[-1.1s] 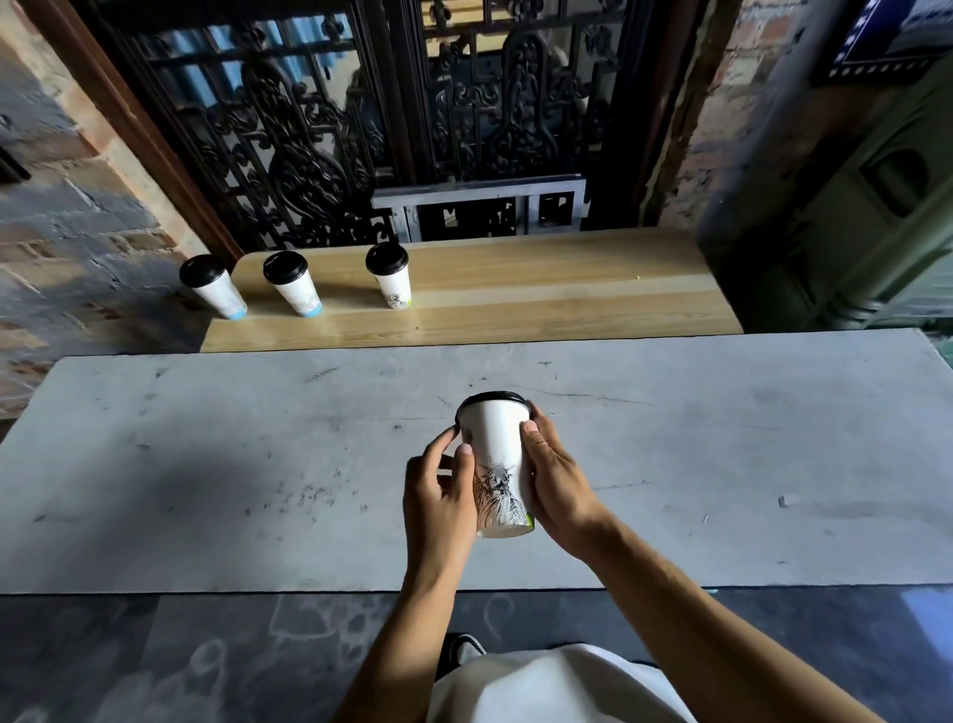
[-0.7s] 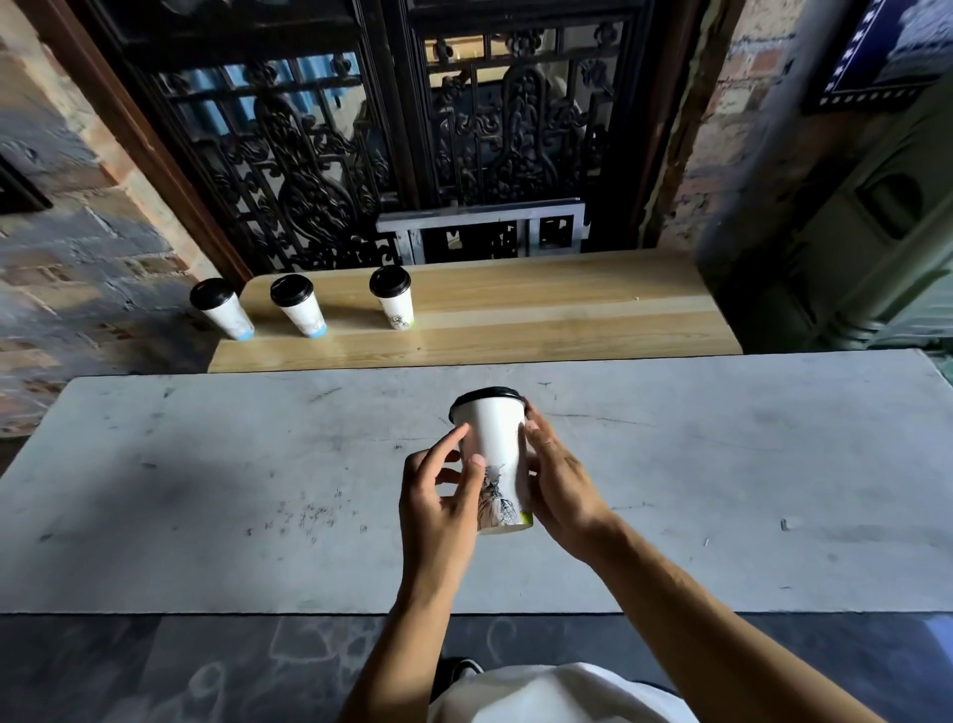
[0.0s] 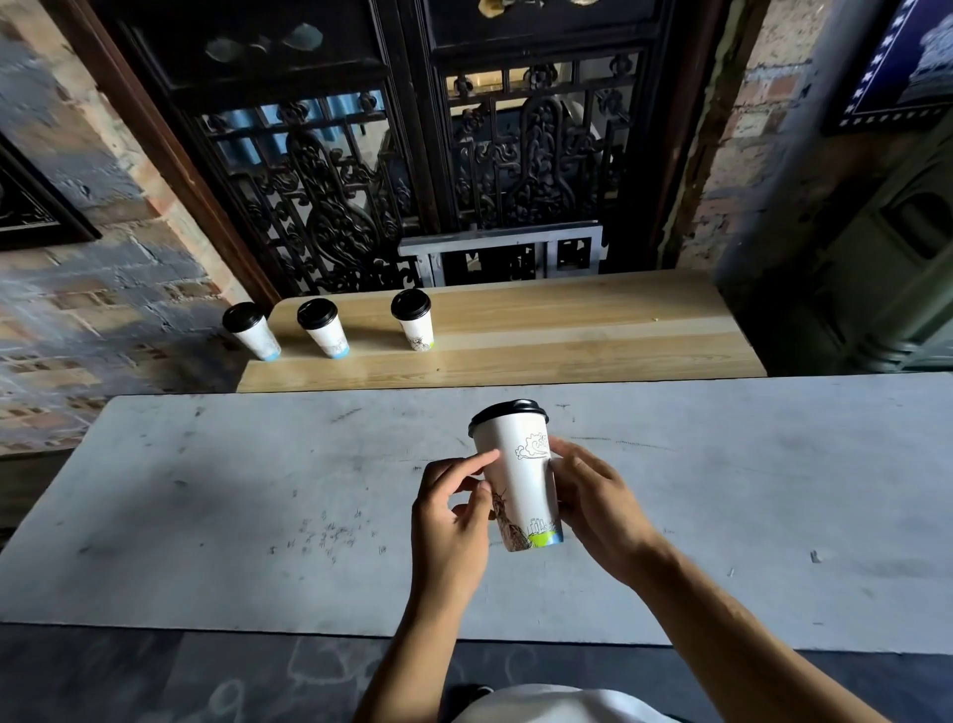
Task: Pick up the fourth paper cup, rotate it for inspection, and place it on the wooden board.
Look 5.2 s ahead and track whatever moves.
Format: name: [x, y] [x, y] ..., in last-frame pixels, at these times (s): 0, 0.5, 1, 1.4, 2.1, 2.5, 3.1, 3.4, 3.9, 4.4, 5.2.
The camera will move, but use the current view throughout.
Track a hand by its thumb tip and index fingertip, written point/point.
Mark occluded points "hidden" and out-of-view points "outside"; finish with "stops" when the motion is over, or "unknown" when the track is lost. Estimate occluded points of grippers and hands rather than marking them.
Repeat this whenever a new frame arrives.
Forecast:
white paper cup with black lid: [518, 474] [519, 460] [510, 457] [515, 453] [524, 454] [520, 448] [525, 446] [521, 447] [528, 434] [526, 431] [498, 314]
left hand: [477, 485]/[495, 451] [492, 471]/[487, 447] [478, 470]/[480, 446] [483, 461]/[482, 441] [493, 467]/[498, 451] [505, 464]/[495, 449] [484, 479]/[502, 433] [486, 472]/[502, 443] [503, 471]/[500, 449] [514, 472]/[510, 446] [493, 340]/[482, 317]
right hand: [551, 465]/[526, 445] [558, 456]/[536, 428] [539, 467]/[534, 431] [553, 463]/[541, 423] [551, 451]/[541, 423] [555, 453]/[547, 424] [549, 454]/[538, 418] [555, 459]/[542, 422] [560, 467]/[540, 433] [547, 472]/[549, 427] [500, 338]/[508, 314]

